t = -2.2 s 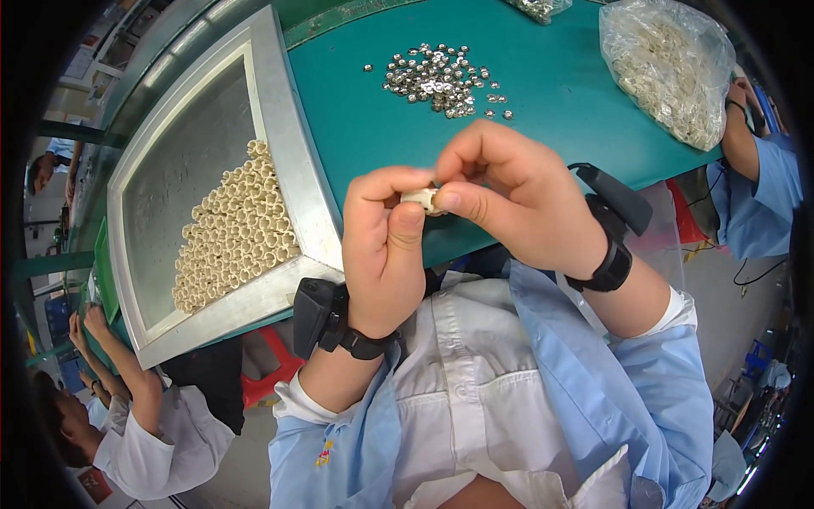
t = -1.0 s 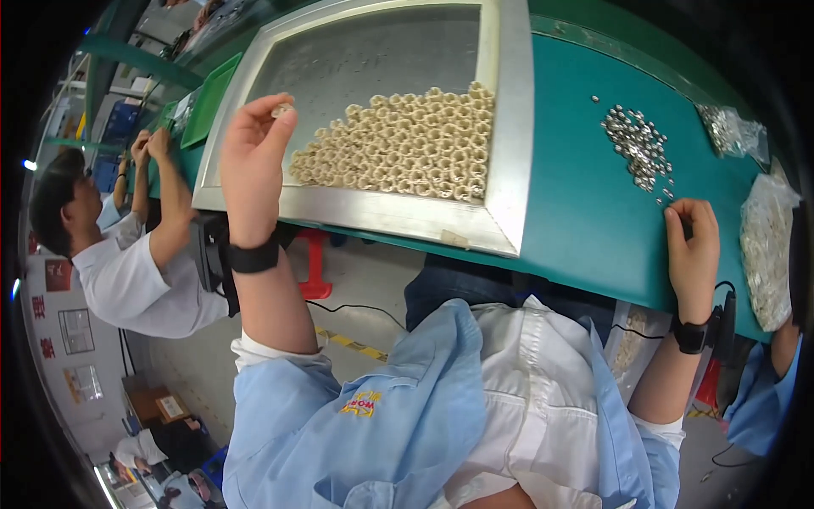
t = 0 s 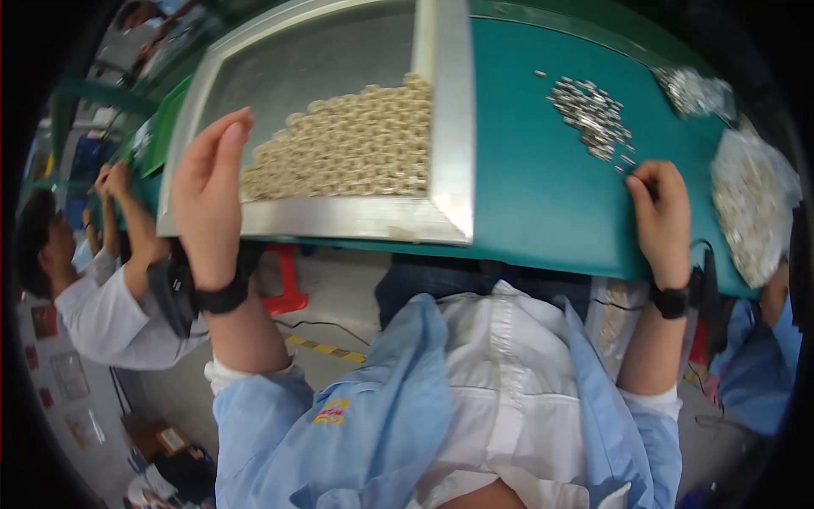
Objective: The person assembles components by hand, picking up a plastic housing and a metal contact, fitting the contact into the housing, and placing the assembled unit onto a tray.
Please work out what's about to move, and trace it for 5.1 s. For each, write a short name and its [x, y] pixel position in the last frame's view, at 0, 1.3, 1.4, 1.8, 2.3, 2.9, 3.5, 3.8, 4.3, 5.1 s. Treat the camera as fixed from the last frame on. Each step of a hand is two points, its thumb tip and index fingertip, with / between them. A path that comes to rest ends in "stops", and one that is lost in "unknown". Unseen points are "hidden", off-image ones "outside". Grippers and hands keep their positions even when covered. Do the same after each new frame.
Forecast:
cream plastic housing: hidden hidden hidden [632, 190] [581, 213] [578, 208] [576, 217] [573, 207] [578, 228] [340, 71]
left hand: [243, 130]/[249, 115] [586, 230]/[589, 222] [585, 229]/[588, 221] [584, 220]/[594, 191] [583, 220]/[576, 196] [576, 199]/[568, 205] [584, 214]/[572, 214] [578, 204]/[580, 205] [581, 238]/[591, 190] [340, 74]/[338, 62]
right hand: [635, 180]/[643, 178] [745, 158]/[743, 154] [752, 161]/[750, 155] [645, 215]/[644, 216] [609, 230]/[605, 229] [606, 216]/[601, 199] [589, 223]/[589, 209] [592, 215]/[594, 203] [613, 203]/[615, 198] [614, 206]/[614, 205]

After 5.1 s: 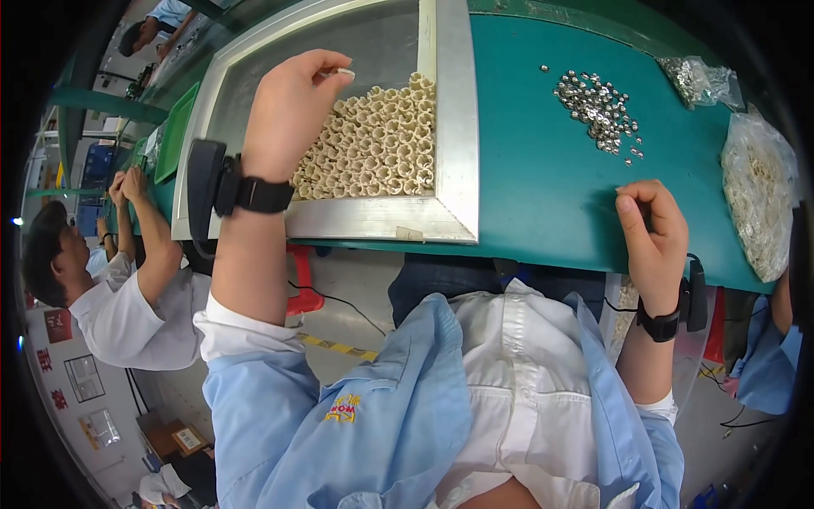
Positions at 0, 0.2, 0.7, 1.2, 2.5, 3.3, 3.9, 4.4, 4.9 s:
cream plastic housing: [345, 74] [353, 90] hidden hidden hidden hidden hidden hidden hidden
left hand: [344, 76]/[342, 65] [349, 80]/[349, 74] [344, 75]/[348, 64] [601, 234]/[613, 217] [594, 223]/[599, 211] [587, 205]/[592, 187] [577, 206]/[585, 189] [576, 204]/[583, 187] unknown
right hand: [623, 200]/[624, 198] [622, 199]/[623, 200] [623, 200]/[625, 200] [743, 167]/[745, 159] [742, 149]/[747, 130] [641, 163]/[641, 154] [623, 161]/[628, 158] stops

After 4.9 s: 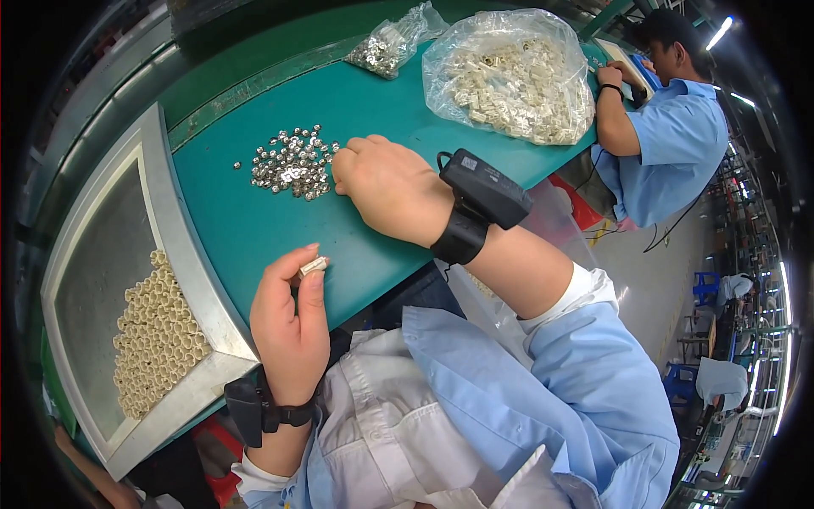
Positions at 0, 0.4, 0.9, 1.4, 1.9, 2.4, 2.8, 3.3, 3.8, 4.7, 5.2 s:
cream plastic housing: [313, 266] [313, 266] [309, 267] [311, 258] [309, 258] [305, 260] [307, 264] [308, 284] [212, 337] [132, 273] hidden
small metal contact: hidden hidden hidden [351, 194] [325, 242] hidden hidden hidden hidden hidden hidden
right hand: [347, 184]/[351, 177] [349, 185]/[353, 177] [361, 185]/[348, 177] [356, 188]/[345, 177] [333, 234]/[322, 230] [320, 258]/[312, 247] [321, 258]/[311, 251] [347, 219]/[332, 214] [352, 222]/[337, 219] [350, 223]/[338, 221] [436, 104]/[430, 96]

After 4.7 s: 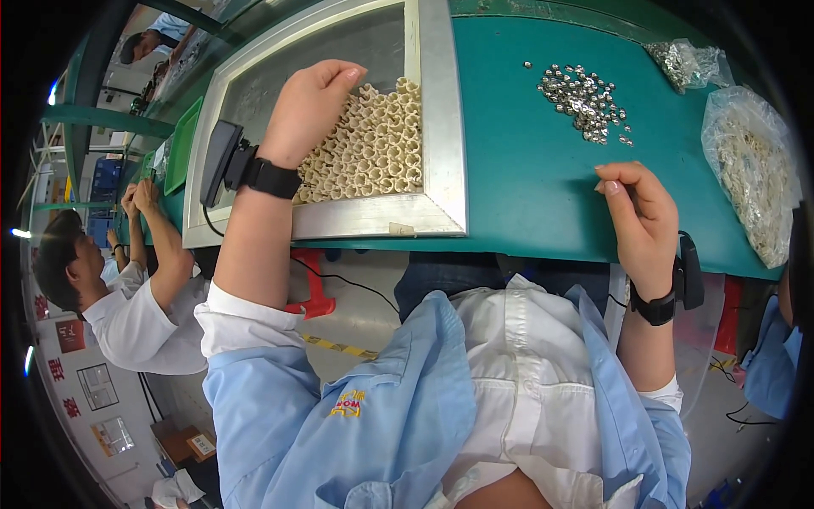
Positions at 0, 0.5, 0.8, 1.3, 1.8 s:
left hand: [357, 75]/[357, 73] [570, 231]/[577, 217] [582, 203]/[583, 188] [583, 215]/[582, 203] [585, 217]/[583, 208]
right hand: [608, 184]/[599, 174] [709, 145]/[706, 134] [741, 139]/[745, 139] [740, 130]/[746, 143] [672, 123]/[667, 129]

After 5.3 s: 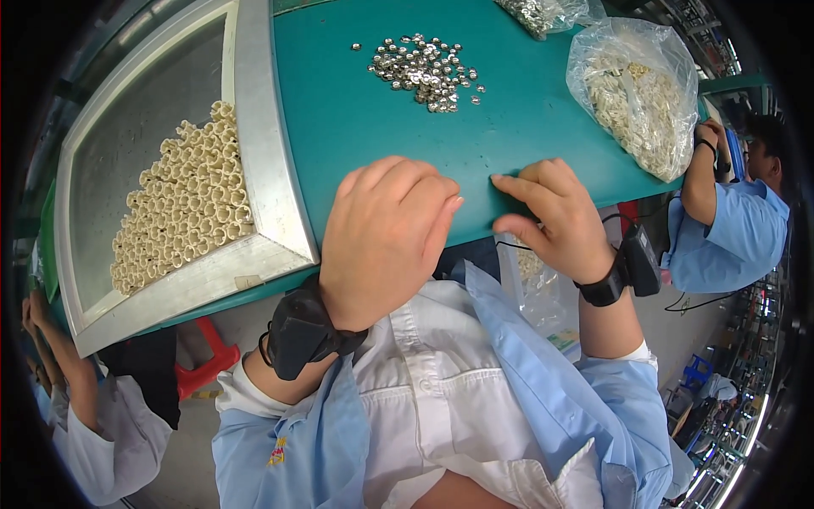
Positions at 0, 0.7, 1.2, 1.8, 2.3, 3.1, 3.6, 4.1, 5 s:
cream plastic housing: hidden hidden [448, 158] [436, 176] [424, 161] [429, 167] [435, 186] [420, 189] [430, 185]
left hand: [449, 202]/[447, 195] [448, 205]/[451, 194] [436, 184]/[429, 155] [445, 187]/[431, 163] [421, 162]/[415, 167] [423, 165]/[417, 170] [435, 176]/[421, 183] [414, 167]/[421, 184] [418, 190]/[419, 160]
right hand: [510, 212]/[502, 181] [545, 167]/[537, 163] [454, 115]/[439, 126] [441, 145]/[425, 138] [477, 145]/[460, 133] [452, 159]/[445, 149] [455, 184]/[457, 176] [434, 191]/[431, 177] [442, 183]/[434, 166]

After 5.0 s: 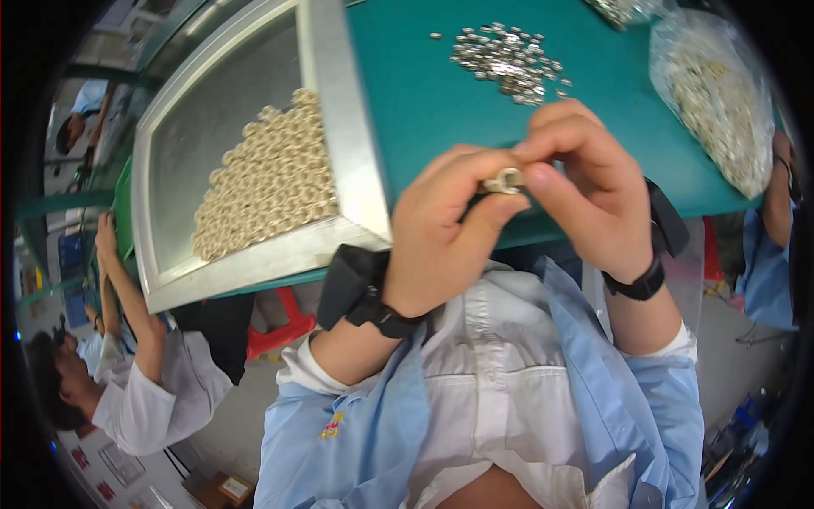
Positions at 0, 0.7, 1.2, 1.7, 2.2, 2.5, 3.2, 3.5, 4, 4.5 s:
cream plastic housing: [505, 181] [273, 75] [292, 102] hidden hidden hidden hidden hidden hidden hidden
left hand: [493, 184]/[495, 154] [288, 82]/[283, 62] [285, 103]/[283, 93] [332, 132]/[328, 98] [514, 183]/[517, 172] [518, 192]/[519, 182] [520, 198]/[518, 189] [521, 196]/[521, 190] unknown
right hand: [516, 180]/[507, 163] [548, 140]/[544, 133] [548, 146]/[546, 139] [549, 144]/[542, 136] [562, 142]/[549, 145] [605, 137]/[593, 146] [677, 59]/[677, 52] [684, 63]/[682, 53] [731, 68]/[726, 53] [598, 53]/[580, 39]

